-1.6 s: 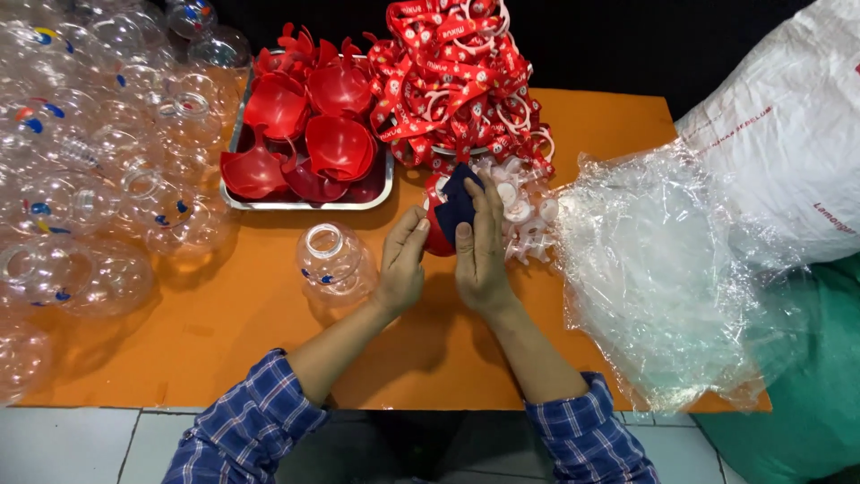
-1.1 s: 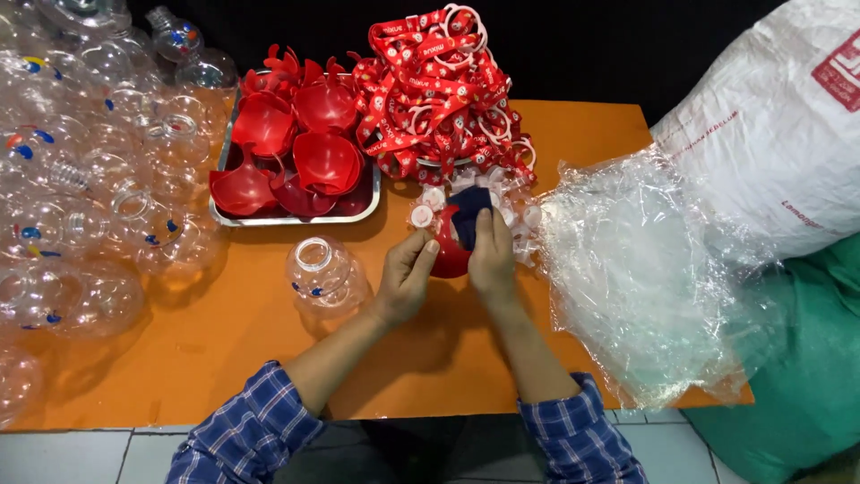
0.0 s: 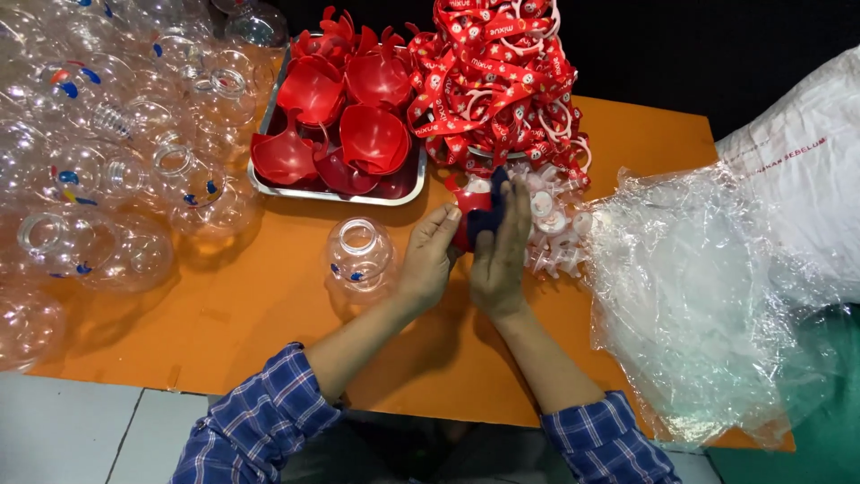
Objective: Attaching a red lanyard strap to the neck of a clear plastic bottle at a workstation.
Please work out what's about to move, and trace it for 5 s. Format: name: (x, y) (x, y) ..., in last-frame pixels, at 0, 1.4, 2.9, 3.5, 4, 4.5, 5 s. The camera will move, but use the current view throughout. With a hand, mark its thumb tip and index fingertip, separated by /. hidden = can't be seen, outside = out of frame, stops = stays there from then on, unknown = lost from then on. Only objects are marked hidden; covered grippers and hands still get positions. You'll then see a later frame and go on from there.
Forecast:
red plastic shell piece: (470, 215) (460, 246) (463, 242) (462, 231) (465, 231) (472, 222) (482, 236)
navy blue cloth: (486, 215) (470, 268) (459, 255) (460, 269) (493, 252) (514, 224) (506, 231)
left hand: (457, 210)/(470, 221) (425, 203)/(470, 213) (445, 214)/(468, 220) (445, 206)/(474, 219) (452, 201)/(468, 208) (454, 209)/(465, 198) (487, 247)/(477, 253)
right hand: (485, 232)/(504, 186) (453, 247)/(456, 232) (460, 245)/(459, 238) (453, 249)/(445, 242) (476, 239)/(477, 241) (515, 217)/(505, 212) (537, 222)/(505, 249)

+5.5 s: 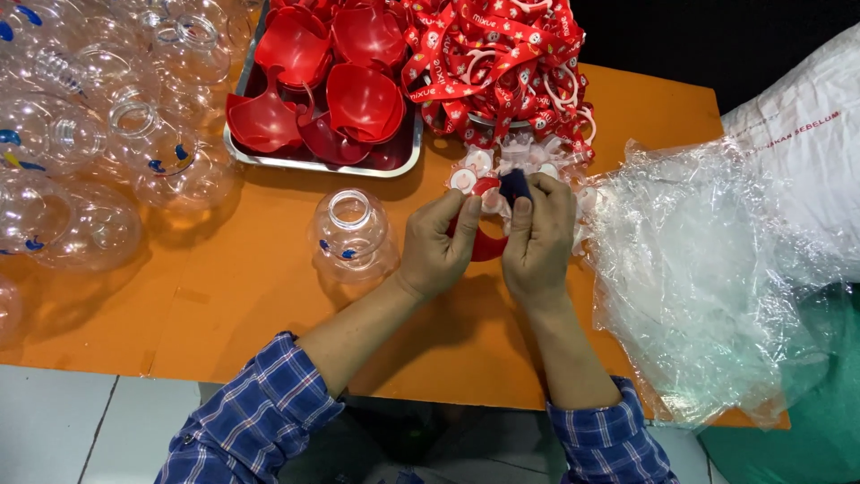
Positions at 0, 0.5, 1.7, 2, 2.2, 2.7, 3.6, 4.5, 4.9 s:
red plastic shell piece: (489, 231) (472, 208) (490, 242) (480, 257) (475, 253) (478, 238) (465, 205) (476, 202) (477, 191)
navy blue cloth: (515, 191) (486, 199) (557, 206) (498, 206) (505, 212) (495, 225) (481, 246) (533, 204) (492, 225)
left hand: (472, 201)/(469, 233) (456, 191)/(458, 231) (494, 216)/(476, 232) (477, 215)/(479, 184) (476, 202)/(500, 187) (466, 220)/(495, 190) (448, 198)/(462, 145) (484, 191)/(458, 195) (451, 186)/(467, 191)
right hand: (526, 195)/(508, 195) (475, 223)/(473, 223) (597, 174)/(547, 199) (518, 214)/(497, 191) (500, 205)/(491, 214) (503, 201)/(488, 213) (468, 218)/(459, 235) (524, 201)/(524, 173) (480, 217)/(503, 170)

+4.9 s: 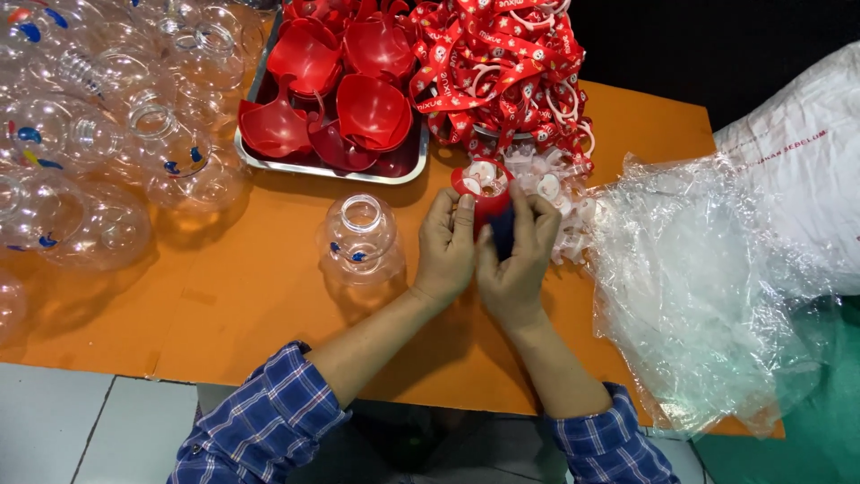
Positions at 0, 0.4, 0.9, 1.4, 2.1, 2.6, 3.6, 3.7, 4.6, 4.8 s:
red plastic shell piece: (485, 202) (491, 209) (498, 227) (493, 224) (476, 201) (472, 196) (472, 222) (483, 227) (485, 229) (473, 196)
navy blue cloth: (501, 234) (528, 240) (528, 211) (520, 209) (485, 217) (481, 217) (499, 204) (515, 205) (511, 214) (478, 218)
left hand: (461, 196)/(476, 201) (459, 200)/(474, 203) (480, 209)/(495, 218) (452, 207)/(495, 204) (450, 205)/(495, 200) (456, 207)/(486, 217) (459, 219)/(481, 233) (469, 221)/(494, 233) (471, 213)/(496, 223) (466, 208)/(485, 224)
right hand: (489, 226)/(513, 181) (549, 224)/(533, 179) (540, 205)/(568, 165) (537, 210)/(529, 170) (474, 225)/(471, 188) (470, 224)/(469, 187) (499, 212)/(485, 177) (525, 207)/(508, 172) (525, 216)/(518, 173) (460, 243)/(458, 199)

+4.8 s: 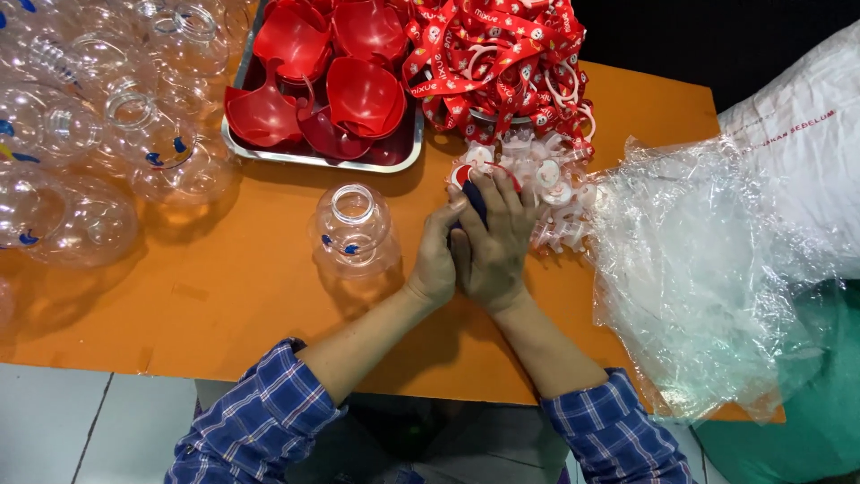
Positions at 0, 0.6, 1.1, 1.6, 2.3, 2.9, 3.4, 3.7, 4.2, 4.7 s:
red plastic shell piece: (469, 183) (463, 211) (476, 187) (484, 223) (472, 202) (475, 166) (498, 189) (517, 215) (436, 272) (416, 283)
navy blue cloth: (473, 206) (485, 207) (479, 206) (520, 201) (503, 184) (500, 223) (497, 255) (506, 289) stops
clear plastic bottle: (355, 231) (355, 231) (355, 231) (355, 231) (355, 231) (355, 231) (355, 231) (355, 231) (355, 229) (359, 252)
left hand: (461, 195)/(481, 212) (449, 200)/(467, 228) (466, 205)/(466, 247) (476, 209)/(480, 228) (457, 180)/(477, 182) (460, 193)/(478, 191) (478, 212)/(491, 223) (500, 248)/(499, 220) (379, 253)/(322, 201) (408, 284)/(352, 219)
right hand: (455, 232)/(453, 186) (480, 220)/(481, 172) (458, 229)/(452, 185) (549, 188)/(525, 157) (483, 218)/(511, 166) (462, 240)/(458, 242) (543, 212)/(513, 170) (549, 200)/(529, 204) (457, 229)/(454, 256) (428, 240)/(430, 267)

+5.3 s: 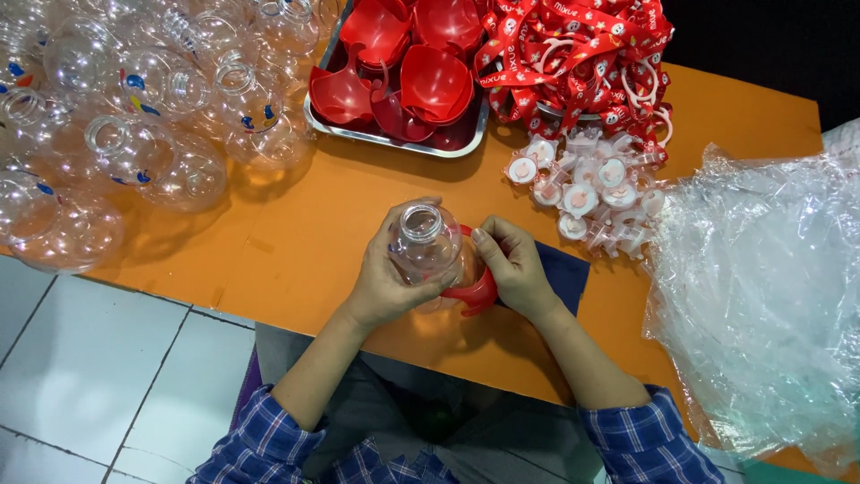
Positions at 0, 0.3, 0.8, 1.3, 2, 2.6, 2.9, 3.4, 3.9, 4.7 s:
red plastic shell piece: (473, 276) (475, 281) (457, 280) (453, 241) (452, 231) (444, 215) (444, 204) (453, 193) (465, 184) (471, 195)
clear plastic bottle: (426, 249) (431, 254) (455, 262) (456, 233) (457, 224) (447, 208) (447, 196) (456, 188) (472, 183) (477, 194)
left hand: (459, 279)/(434, 203) (459, 292)/(443, 213) (480, 315)/(449, 199) (452, 281)/(423, 189) (463, 275)/(426, 196) (466, 259)/(414, 191) (458, 252)/(410, 178) (499, 224)/(441, 119) (503, 216)/(460, 110) (499, 228)/(472, 128)
right hand: (476, 227)/(476, 254) (473, 230)/(474, 257) (505, 200)/(481, 188) (446, 276)/(484, 181) (435, 271)/(461, 197) (450, 252)/(481, 188) (458, 243)/(484, 190) (537, 196)/(555, 173) (607, 178)/(647, 152) (563, 185)/(587, 166)

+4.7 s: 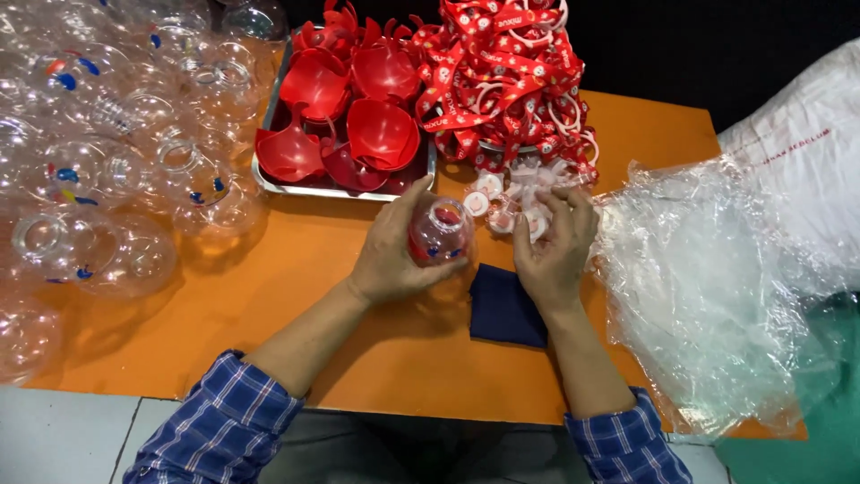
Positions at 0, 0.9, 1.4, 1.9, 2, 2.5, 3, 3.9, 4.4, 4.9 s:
red lanyard with pink ring: hidden outside outside outside outside outside (725, 129) (491, 322) (457, 325) (485, 316)
left hand: (469, 265)/(430, 177) (413, 208)/(437, 181) (510, 62)/(500, 48) (515, 56)/(508, 43) (510, 37)/(504, 20) outside (739, 19)/(698, 54) (439, 293)/(446, 306) (431, 319)/(452, 328) (425, 353)/(467, 300)
right hand: (519, 216)/(537, 197) (500, 157)/(504, 144) (565, 13)/(577, 8) (553, 4)/outside outside outside (674, 145)/(662, 116) (561, 332)/(542, 329) (493, 361)/(496, 289) (546, 322)/(533, 329)

